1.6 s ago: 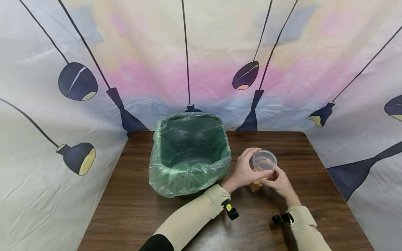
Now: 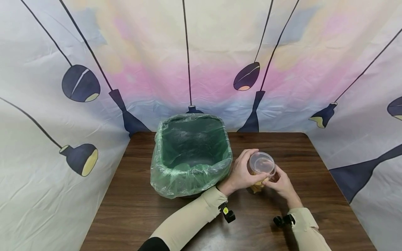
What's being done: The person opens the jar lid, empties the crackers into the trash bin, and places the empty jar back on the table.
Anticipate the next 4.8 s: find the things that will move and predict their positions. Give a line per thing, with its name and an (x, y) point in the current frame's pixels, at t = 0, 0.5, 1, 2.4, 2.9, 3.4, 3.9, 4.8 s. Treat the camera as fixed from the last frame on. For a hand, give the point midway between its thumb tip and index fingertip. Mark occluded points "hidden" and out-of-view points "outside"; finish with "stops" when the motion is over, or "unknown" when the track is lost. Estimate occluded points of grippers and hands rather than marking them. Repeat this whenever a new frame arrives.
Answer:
clear round plastic lid: (262, 163) (261, 167) (258, 173) (252, 182) (249, 184) (248, 186) (247, 188) (246, 192)
left hand: (260, 163) (259, 166) (257, 171) (250, 182) (248, 185) (247, 186) (246, 188) (244, 193)

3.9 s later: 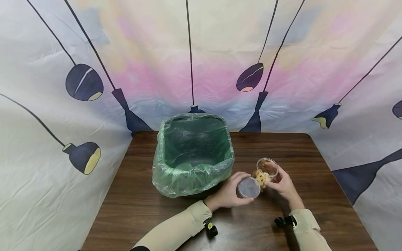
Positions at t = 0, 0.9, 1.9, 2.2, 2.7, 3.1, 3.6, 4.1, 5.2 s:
clear round plastic lid: (249, 188) (248, 192) (246, 194) (245, 194) (244, 196) (243, 196) (241, 198) stops
left hand: (248, 189) (246, 193) (244, 195) (243, 196) (242, 197) (241, 197) (239, 198) (237, 199) (236, 200)

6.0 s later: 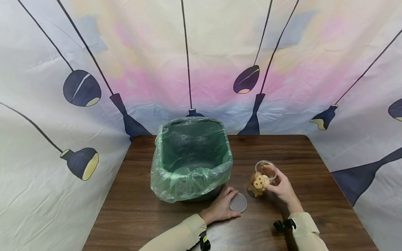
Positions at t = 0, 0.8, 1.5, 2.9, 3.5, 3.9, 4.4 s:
left hand: (236, 204) (236, 204) (236, 203) (237, 196) (243, 195) (248, 196) (251, 198)

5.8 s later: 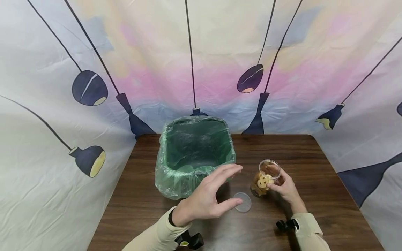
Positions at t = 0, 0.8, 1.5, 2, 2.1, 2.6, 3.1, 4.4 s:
left hand: (237, 185) (214, 171) (192, 161) (175, 160) (173, 160) (161, 154) (156, 154) (156, 155)

